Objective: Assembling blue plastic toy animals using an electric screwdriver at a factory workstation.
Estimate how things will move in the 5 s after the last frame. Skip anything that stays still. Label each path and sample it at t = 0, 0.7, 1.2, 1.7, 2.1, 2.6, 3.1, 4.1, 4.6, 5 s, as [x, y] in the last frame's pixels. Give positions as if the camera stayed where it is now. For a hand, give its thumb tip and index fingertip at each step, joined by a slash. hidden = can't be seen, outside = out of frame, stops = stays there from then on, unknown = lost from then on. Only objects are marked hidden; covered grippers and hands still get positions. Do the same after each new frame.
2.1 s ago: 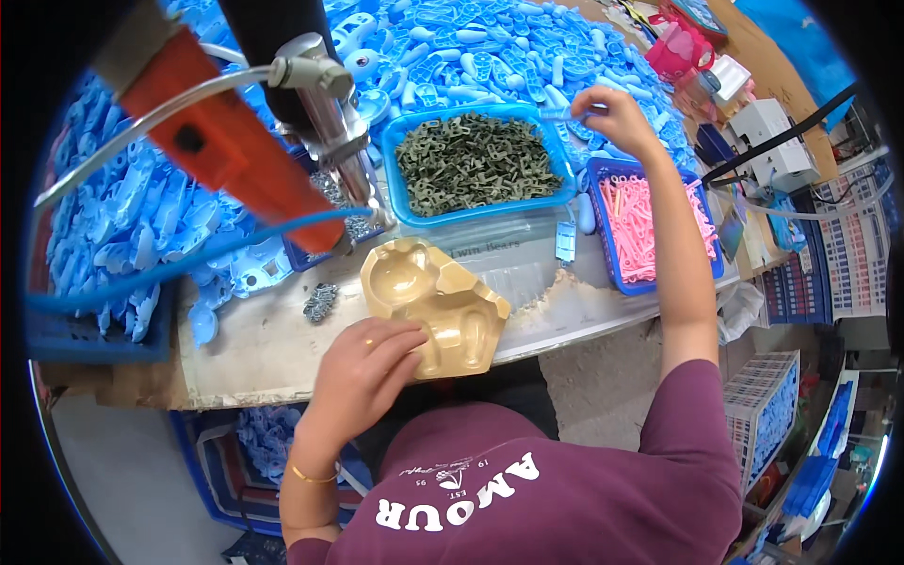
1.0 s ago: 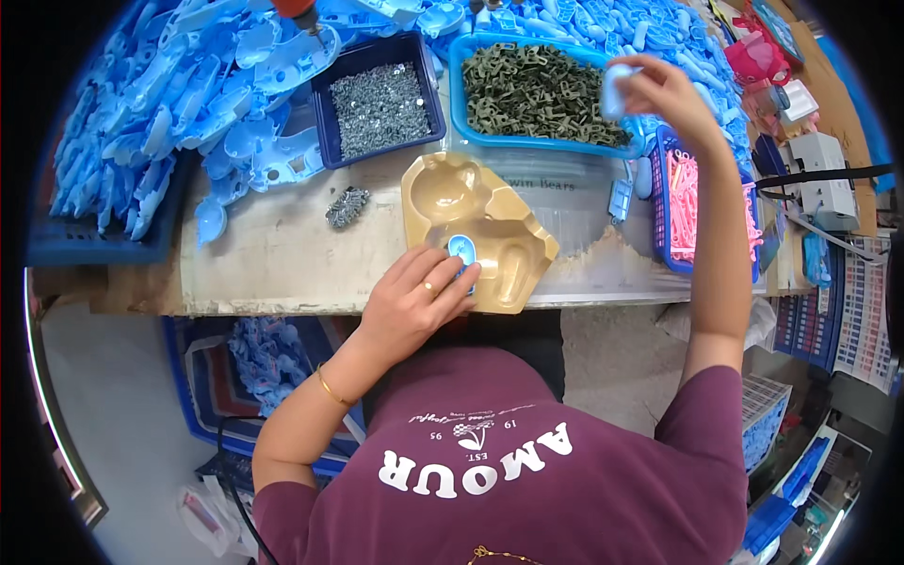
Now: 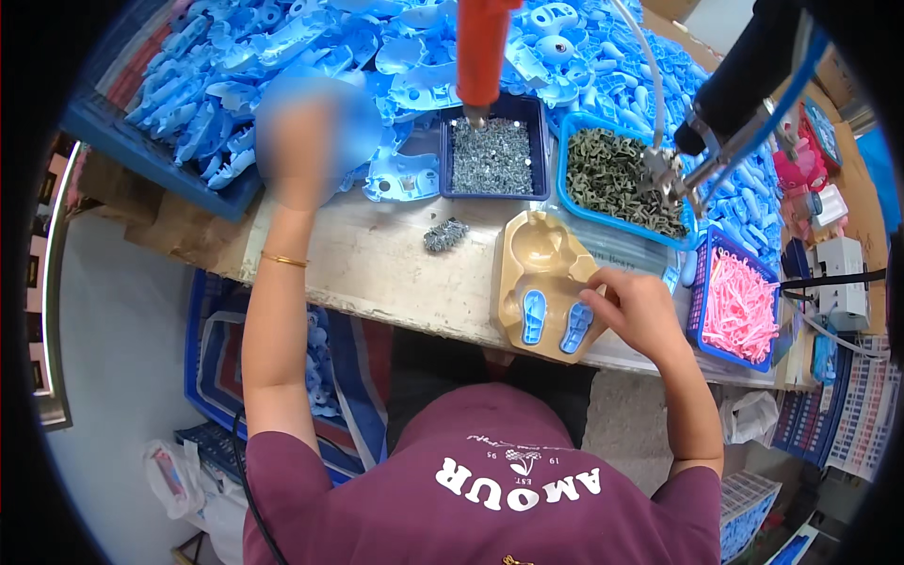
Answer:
blue toy animal body shell: hidden [543, 276] [560, 293] [559, 295] [559, 294] [557, 292] stops
small dark green clip: hidden hidden hidden hidden hidden hidden [600, 298] [555, 280] [564, 290] [560, 294]
left hand: [334, 105]/[331, 95] [547, 332]/[578, 314] [554, 331]/[568, 281] [555, 330]/[569, 282] [555, 330]/[567, 282] [553, 330]/[565, 283] [594, 323]/[601, 280] [551, 263]/[554, 262] [560, 274]/[559, 279] [558, 274]/[557, 282]
right hand: [585, 300]/[598, 295] [620, 273]/[627, 272] [588, 336]/[598, 288] [586, 337]/[593, 287] [628, 208]/[628, 196] [636, 179]/[635, 170] [608, 294]/[601, 298] [759, 249]/[759, 244] [580, 312]/[580, 283] [572, 300]/[582, 288]

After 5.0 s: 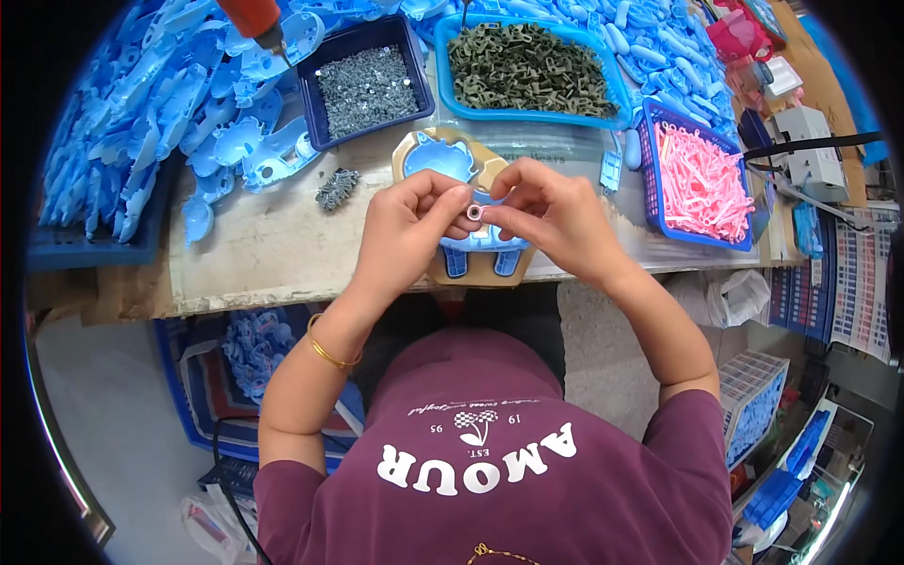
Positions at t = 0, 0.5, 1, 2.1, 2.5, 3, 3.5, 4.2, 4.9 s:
small dark green clip: [473, 210] [459, 219] hidden hidden [444, 224] [444, 224] [444, 224] hidden hidden
pink plastic lever with ring end: [484, 213] [468, 223] hidden [476, 219] stops
orange electric screwdriver: [254, 17] [254, 17] [254, 17] [254, 17] [254, 17] [396, 29] [450, 24] [511, 61] [569, 78]
left hand: [463, 189]/[469, 198] [404, 169]/[409, 159] [445, 254]/[448, 231] [457, 265]/[449, 230] [359, 143]/[356, 135] [365, 101]/[361, 93] [396, 116]/[389, 109] [474, 207]/[457, 197] [488, 228]/[477, 210]
right hand: [489, 214]/[498, 197] [472, 226]/[477, 216] [472, 226]/[476, 221] [505, 227]/[510, 217] [316, 57]/outside [293, 53]/[323, 6] [367, 70]/outside [398, 124]/[389, 77] [439, 145]/[421, 96]

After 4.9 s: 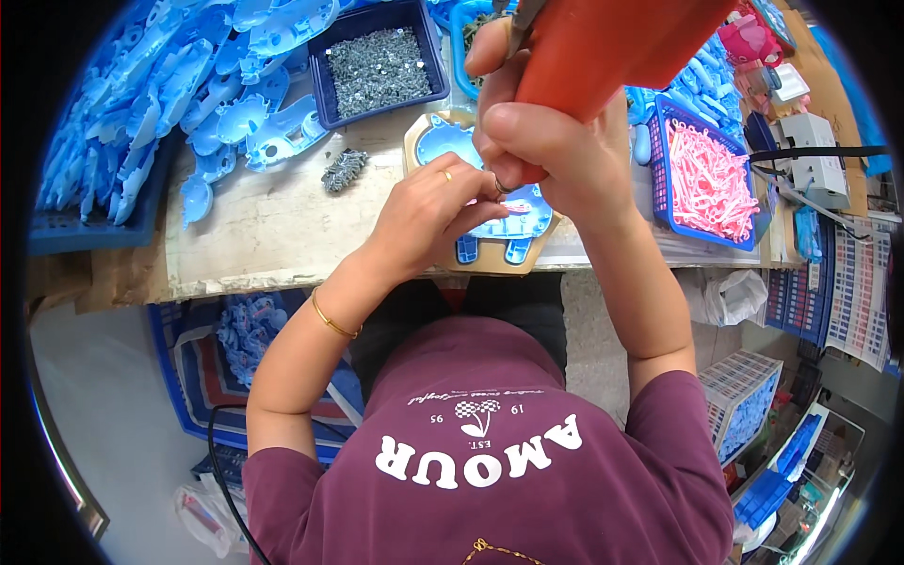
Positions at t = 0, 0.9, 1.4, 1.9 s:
orange electric screwdriver: [593, 68] [615, 87] [605, 92] [494, 29]
left hand: [501, 214]/[492, 196] [504, 234]/[502, 208] [502, 233]/[500, 208] [455, 215]/[457, 197]
right hand: [471, 122]/[453, 72] [535, 139]/[529, 96] [527, 146]/[528, 109] [530, 99]/outside

